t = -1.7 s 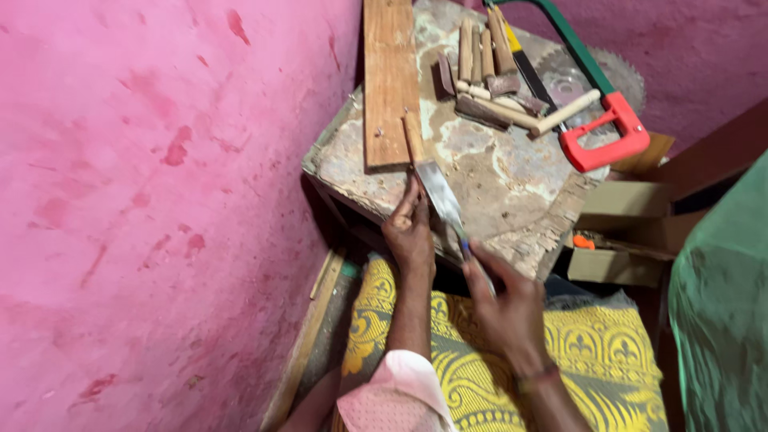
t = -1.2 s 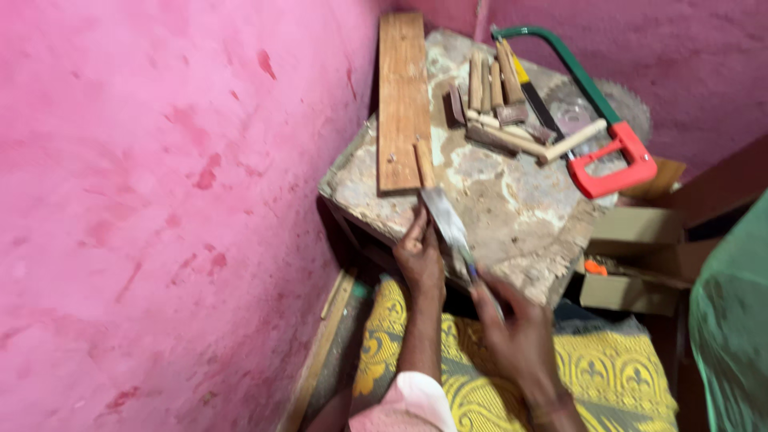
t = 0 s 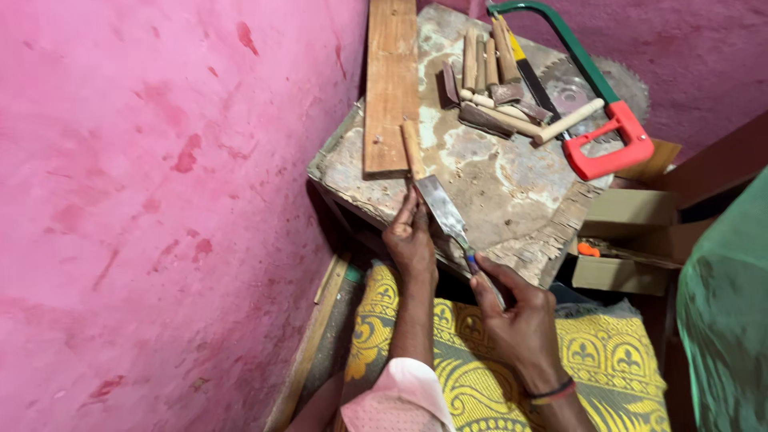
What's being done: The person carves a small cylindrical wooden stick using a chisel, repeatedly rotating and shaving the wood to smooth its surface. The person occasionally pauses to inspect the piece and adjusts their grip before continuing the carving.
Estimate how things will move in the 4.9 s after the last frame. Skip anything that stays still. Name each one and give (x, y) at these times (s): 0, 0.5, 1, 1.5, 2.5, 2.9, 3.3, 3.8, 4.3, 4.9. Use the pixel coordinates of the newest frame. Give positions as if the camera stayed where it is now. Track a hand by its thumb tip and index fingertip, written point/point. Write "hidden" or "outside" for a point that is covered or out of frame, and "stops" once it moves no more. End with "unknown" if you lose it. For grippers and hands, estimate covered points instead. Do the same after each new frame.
small cylindrical wooden stick: (414, 154) (413, 154) (405, 156) (396, 156) (411, 157) (426, 165) (444, 166) (458, 167) (398, 190) (343, 190)
chisel with wooden handle: (468, 254) (471, 255) (467, 250) (466, 248) (493, 234) (498, 230) (521, 158) (515, 164) (511, 171) (507, 170)
left hand: (428, 201)/(414, 180) (427, 202)/(412, 182) (424, 202)/(408, 179) (386, 190)/(387, 180) (422, 181)/(425, 174) (447, 185)/(446, 180) (450, 187)/(455, 184) (452, 191)/(451, 176) (425, 183)/(424, 181) (356, 174)/(359, 177)
right hand: (480, 288)/(485, 264) (481, 282)/(487, 261) (474, 274)/(480, 249) (474, 271)/(478, 248) (475, 274)/(483, 264) (468, 270)/(481, 274) (483, 200)/(499, 197) (481, 198)/(490, 194) (475, 204)/(486, 200) (472, 204)/(482, 199)

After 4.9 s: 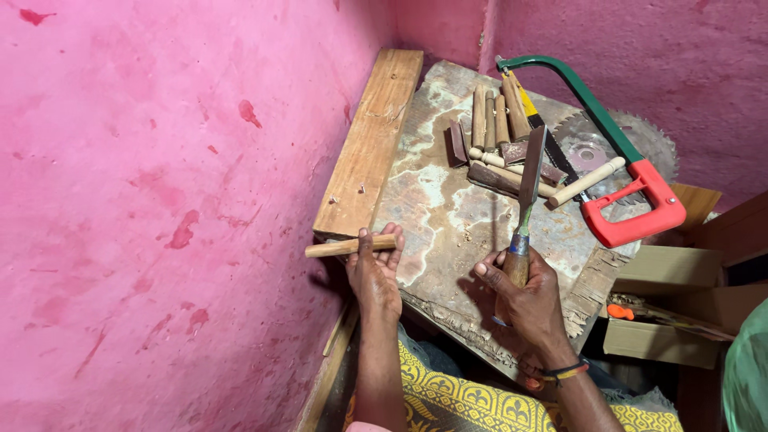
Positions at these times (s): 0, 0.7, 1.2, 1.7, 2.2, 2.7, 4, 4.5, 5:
small cylindrical wooden stick: (352, 246) (329, 239) (371, 262) (369, 250) (373, 251) (370, 249) (372, 247) (386, 263) (462, 242)
chisel with wooden handle: (522, 233) (520, 234) (465, 281) (430, 316) (468, 343) (454, 344) (433, 321) (466, 296) (483, 218)
left hand: (364, 232)/(369, 232) (333, 231)/(351, 230) (372, 265)/(394, 261) (380, 267)/(388, 267) (382, 267)/(390, 267) (379, 275)/(391, 260) (382, 278)/(390, 267) (397, 272)/(412, 275) (466, 287)/(453, 284)
right hand: (484, 268)/(495, 263) (482, 270)/(497, 267) (477, 324)/(471, 273) (447, 355)/(442, 310) (485, 372)/(481, 340) (472, 375)/(467, 344) (450, 350)/(450, 322) (457, 337)/(465, 331) (454, 264)/(467, 255)

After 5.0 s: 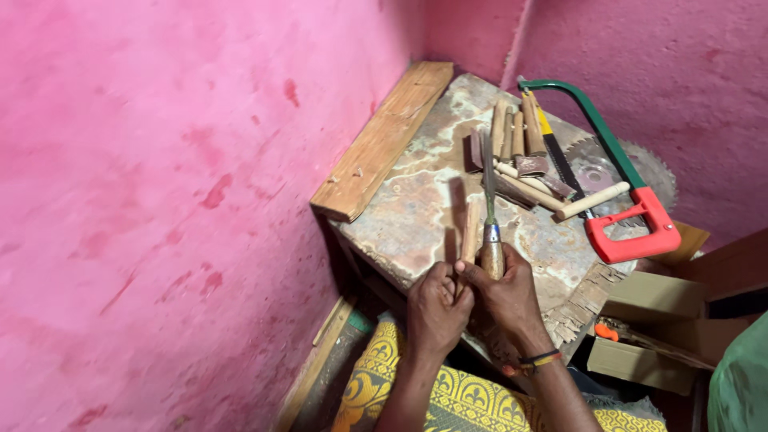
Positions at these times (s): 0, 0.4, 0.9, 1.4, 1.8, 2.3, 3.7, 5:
small cylindrical wooden stick: (469, 244) (507, 246) (517, 244) (516, 247) (511, 250) (524, 248) (519, 253) (521, 264)
chisel with wooden handle: (492, 223) (538, 216) (550, 216) (549, 218) (541, 222) (555, 220) (525, 229) (533, 233)
flat wooden plank with screws: (386, 139) (386, 139) (388, 132) (389, 134) (389, 134) (387, 141) (446, 167) (443, 171)
left hand: (469, 286)/(456, 282) (425, 238)/(413, 230) (377, 172)/(345, 166) (371, 184)/(353, 188) (360, 169)/(347, 178) (362, 187)/(353, 198) (419, 248)/(402, 226) (348, 257)/(376, 242)
right hand: (460, 264)/(472, 258) (495, 256)/(499, 248) (496, 257)/(502, 248) (496, 259)/(502, 250) (494, 262)/(498, 252) (502, 258)/(509, 251) (513, 275)/(530, 264) (633, 261)/(595, 250)

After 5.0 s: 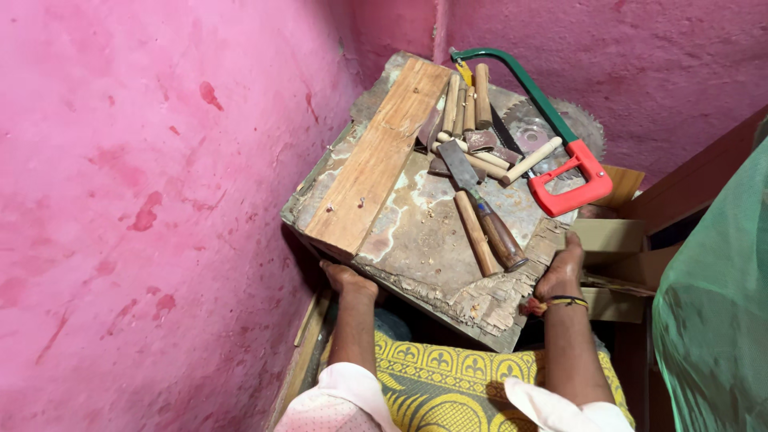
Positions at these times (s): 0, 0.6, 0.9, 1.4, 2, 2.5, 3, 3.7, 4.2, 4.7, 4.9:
left hand: (311, 253)/(338, 233) (317, 245)/(345, 219) (316, 252)/(345, 225) (312, 254)/(345, 226) (310, 257)/(344, 226) (310, 255)/(345, 225) (311, 261)/(341, 232) (313, 260)/(345, 232) (313, 265)/(341, 233) (311, 258)/(337, 224) (313, 259)/(339, 225)
right hand: (576, 210)/(543, 205) (570, 203)/(528, 199) (567, 201)/(531, 195) (565, 193)/(527, 189) (561, 194)/(524, 190) (553, 194)/(517, 193) (558, 182)/(527, 177) (546, 174)/(527, 175) (554, 203)/(524, 198) (552, 182)/(515, 178) (554, 177)/(526, 176)

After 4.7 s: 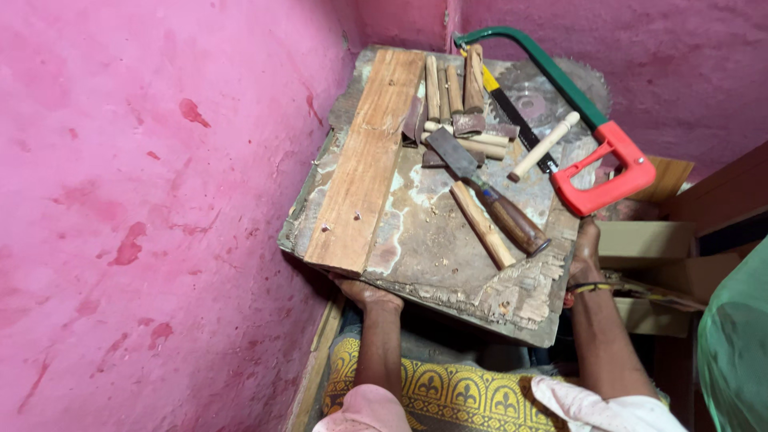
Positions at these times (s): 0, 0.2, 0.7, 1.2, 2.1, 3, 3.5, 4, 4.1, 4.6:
small worn square table: (436, 188) (438, 185) (444, 183) stops
left hand: (321, 267)/(348, 229) (322, 268)/(350, 230) (328, 263)/(352, 228) (334, 260)/(363, 225) (335, 263)/(363, 232) (333, 228)/(324, 264) (331, 229)/(317, 267) (332, 227)/(323, 268) (326, 229)/(316, 270) (357, 263)/(336, 289)
right hand: (583, 183)/(540, 178) (586, 176)/(553, 176) (585, 234)/(542, 237) (572, 240)/(553, 235) (581, 236)/(558, 227) (575, 238)/(565, 247) (570, 238)/(565, 241) (572, 235)/(563, 240) (577, 238)/(565, 244) (611, 287)/(624, 270)

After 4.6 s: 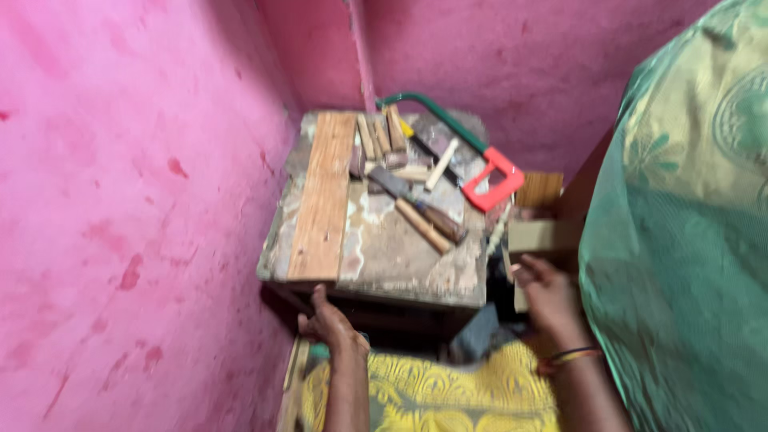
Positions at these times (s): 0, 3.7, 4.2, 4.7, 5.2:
yellow and grey patterned cloth: (432, 398) (432, 398) (432, 398) (437, 407) (428, 423)

